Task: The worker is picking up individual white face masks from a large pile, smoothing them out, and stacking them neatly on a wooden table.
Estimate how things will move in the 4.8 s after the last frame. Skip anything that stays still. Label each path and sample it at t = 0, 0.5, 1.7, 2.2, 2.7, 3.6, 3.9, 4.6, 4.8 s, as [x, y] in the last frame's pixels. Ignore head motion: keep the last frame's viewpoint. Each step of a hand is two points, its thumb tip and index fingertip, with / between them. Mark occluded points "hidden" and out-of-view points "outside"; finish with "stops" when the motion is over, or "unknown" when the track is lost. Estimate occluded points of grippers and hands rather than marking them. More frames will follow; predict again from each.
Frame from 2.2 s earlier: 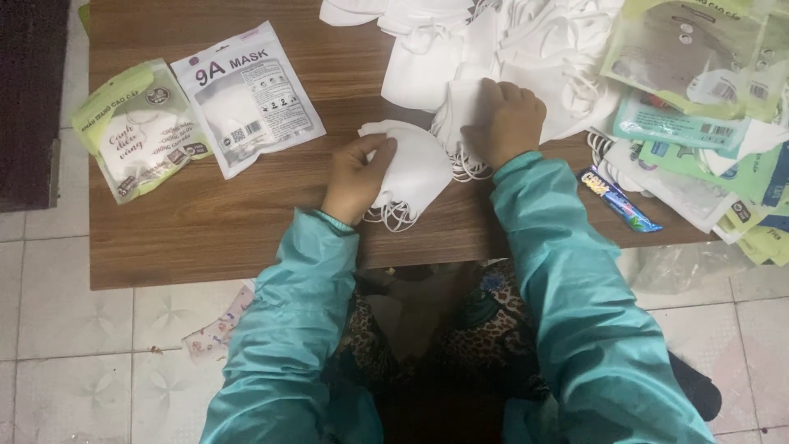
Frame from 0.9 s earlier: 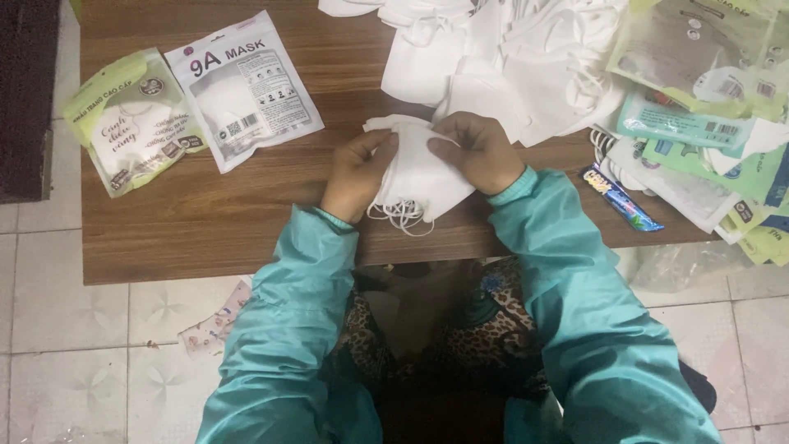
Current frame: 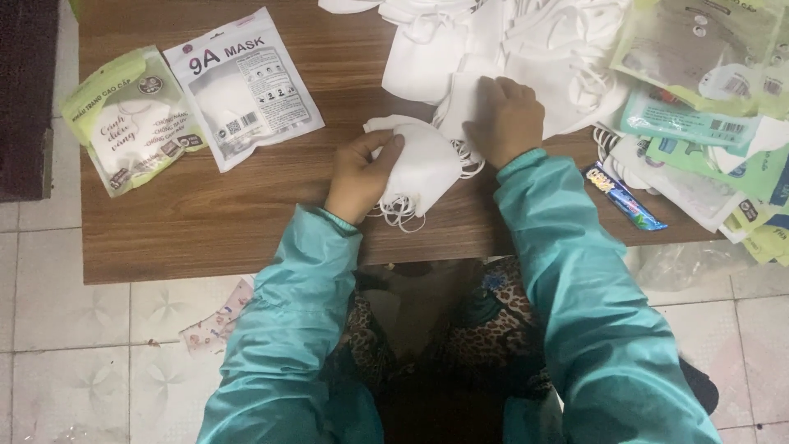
stack of white face masks: [409, 165] [409, 165] [394, 160] [400, 165] [406, 166] [413, 166] [413, 166] [407, 163] [404, 165]
white face mask: [469, 109] [466, 111] [447, 160] [438, 170] [431, 171] [425, 165] [424, 165] [415, 161] [410, 166]
white face mask: hidden hidden hidden hidden [478, 98] [478, 98] [472, 99] [481, 100] [463, 130]
left hand: [398, 145]/[397, 138] [397, 145]/[396, 137] [385, 135]/[390, 137] [392, 136]/[399, 138] [395, 138]/[402, 138] [401, 145]/[400, 139] [400, 146]/[399, 139] [391, 141]/[390, 135] [392, 140]/[389, 134]
right hand: [475, 123]/[483, 81] [481, 113]/[482, 86] [460, 124]/[453, 117] [448, 126]/[443, 122] [439, 129]/[436, 128] [487, 114]/[497, 80] [487, 112]/[490, 98] [492, 101]/[502, 87] [483, 120]/[479, 93]

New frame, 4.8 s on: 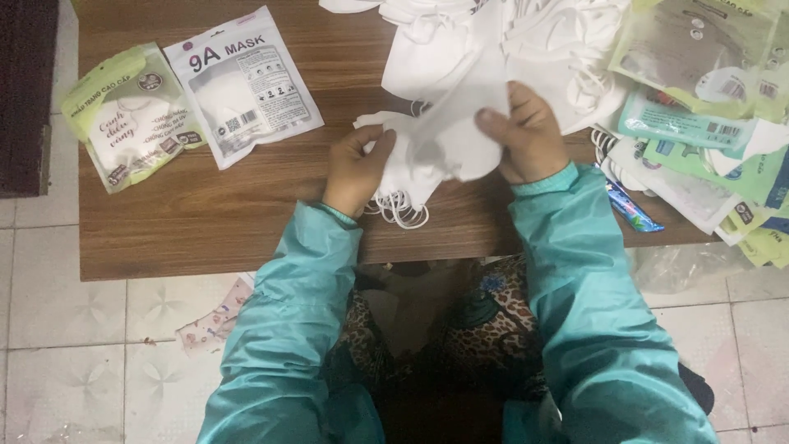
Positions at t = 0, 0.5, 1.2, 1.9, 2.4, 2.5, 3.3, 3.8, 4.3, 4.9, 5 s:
white face mask: [462, 128] [425, 161] [422, 163] [420, 161] [413, 158] [414, 158] hidden hidden hidden hidden hidden
white face mask: hidden [477, 97] [477, 97] [468, 102] [487, 74] [481, 82] [420, 159] [416, 157] [413, 157] [404, 155] hidden
white face mask: hidden hidden hidden hidden hidden hidden [475, 97] [475, 97] [471, 103] [465, 112] [441, 140]
left hand: [390, 139]/[387, 132] [387, 131]/[394, 131] [398, 136]/[397, 136] [395, 141]/[393, 135] [393, 139]/[388, 132] [393, 138]/[389, 132] [390, 127]/[392, 125] [388, 143]/[396, 112] [385, 143]/[400, 134] [384, 128]/[386, 121] [383, 122]/[390, 120]
right hand: [481, 119]/[478, 92] [427, 161]/[433, 148] [422, 162]/[430, 148] [478, 117]/[496, 81] [523, 79]/[523, 72] [516, 83]/[517, 75] [435, 142]/[432, 139] [469, 111]/[479, 88] [488, 110]/[500, 62] [495, 100]/[494, 89] [468, 114]/[466, 107]

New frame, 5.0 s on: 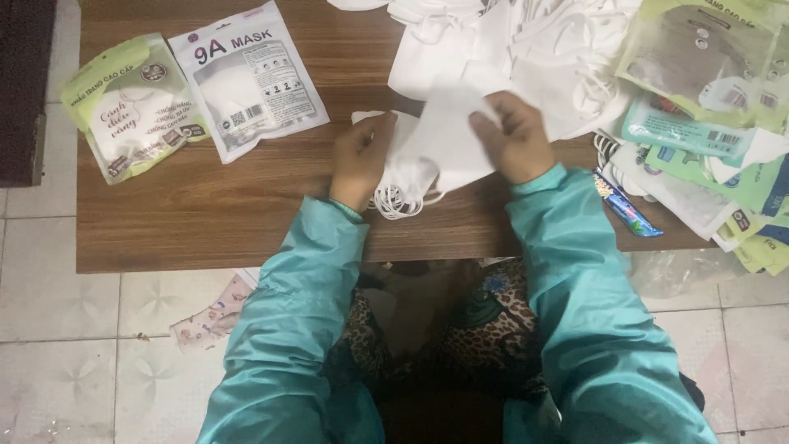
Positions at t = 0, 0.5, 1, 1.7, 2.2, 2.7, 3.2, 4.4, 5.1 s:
white face mask: [449, 139] [417, 154] [417, 153] [417, 153] [417, 153] [414, 154] hidden hidden hidden
white face mask: hidden [482, 97] [482, 97] [477, 102] [477, 102] [479, 97] [435, 155] [420, 152] [407, 148]
white face mask: hidden hidden hidden hidden hidden hidden [489, 96] [476, 108] [485, 101]
right hand: [475, 115]/[472, 108] [443, 130]/[445, 120] [487, 126]/[513, 75] [488, 128]/[504, 102] [489, 122]/[510, 80] [508, 88]/[510, 78] [450, 139]/[448, 138] [489, 122]/[510, 84] [502, 110]/[512, 89]

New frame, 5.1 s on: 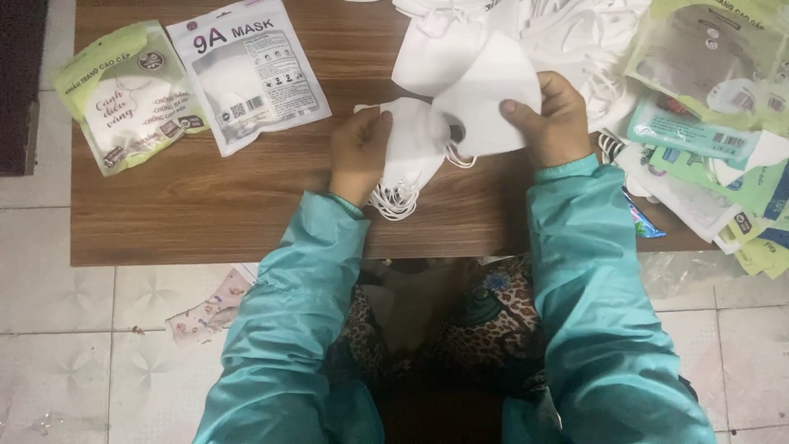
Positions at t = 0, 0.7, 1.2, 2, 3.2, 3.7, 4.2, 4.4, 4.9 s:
white face mask: [491, 99] [429, 148] [423, 143] [426, 143] [421, 142] [411, 142] hidden hidden hidden
white face mask: hidden [483, 100] [483, 100] [480, 115] [503, 96] [473, 127] [430, 150] [426, 150] [424, 144]
right hand: [507, 108]/[518, 87] [441, 140]/[440, 133] [477, 113]/[488, 90] [494, 119]/[507, 100] [528, 84]/[528, 69] [502, 104]/[497, 91] [444, 129]/[441, 128] [438, 130]/[435, 128] [505, 103]/[511, 89]

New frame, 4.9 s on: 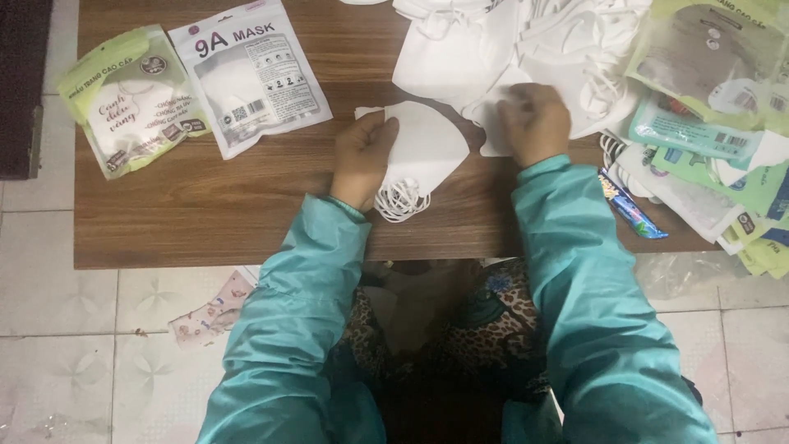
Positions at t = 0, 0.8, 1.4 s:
white face mask: [496, 121] [492, 124] [489, 135]
right hand: [506, 104]/[512, 90] [502, 131]/[516, 103] [492, 128]/[524, 96]

